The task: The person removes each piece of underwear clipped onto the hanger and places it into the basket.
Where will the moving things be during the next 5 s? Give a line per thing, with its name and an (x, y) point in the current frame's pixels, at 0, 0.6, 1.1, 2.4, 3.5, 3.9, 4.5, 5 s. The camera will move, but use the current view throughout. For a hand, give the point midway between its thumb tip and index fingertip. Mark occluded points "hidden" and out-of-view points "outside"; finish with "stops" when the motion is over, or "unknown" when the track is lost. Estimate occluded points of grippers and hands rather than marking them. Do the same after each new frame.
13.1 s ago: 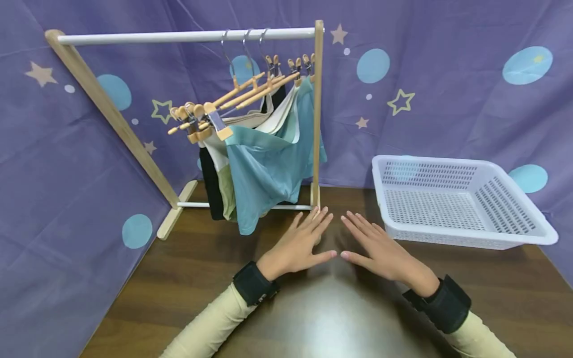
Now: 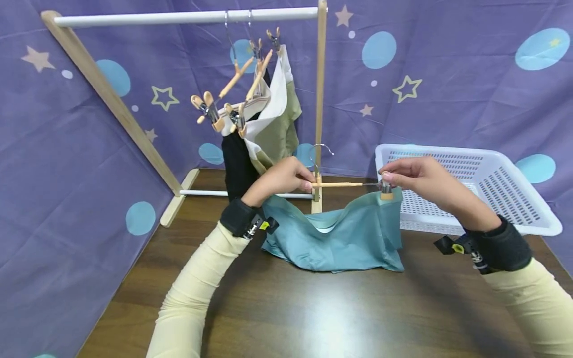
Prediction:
left hand: (308, 186) (308, 190) (312, 192) (315, 194) (315, 194) stops
right hand: (374, 175) (368, 178) (366, 180) (363, 187) stops

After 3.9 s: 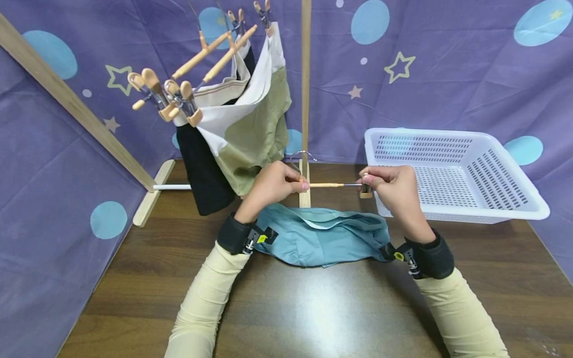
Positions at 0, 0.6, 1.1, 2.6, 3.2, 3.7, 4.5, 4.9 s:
wooden clip hanger: (306, 185) (306, 185) (306, 185) (311, 202) stops
left hand: (302, 186) (301, 186) (299, 190) (308, 209) (307, 204) stops
right hand: (355, 175) (353, 175) (353, 178) (344, 145) (300, 235) (285, 266) (289, 271) (287, 271)

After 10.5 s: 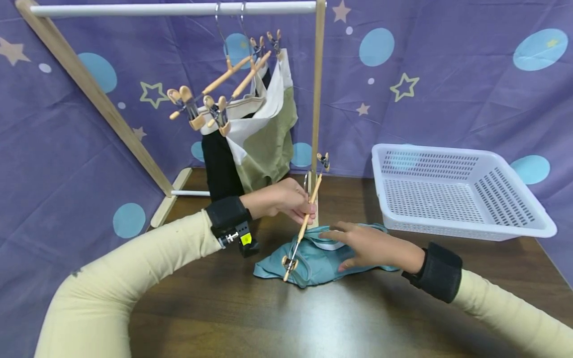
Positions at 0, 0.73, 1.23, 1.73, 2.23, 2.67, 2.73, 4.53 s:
teal underwear: (325, 259) (322, 257) (326, 260) (330, 263) (339, 249) (361, 220) (368, 213) (479, 142)

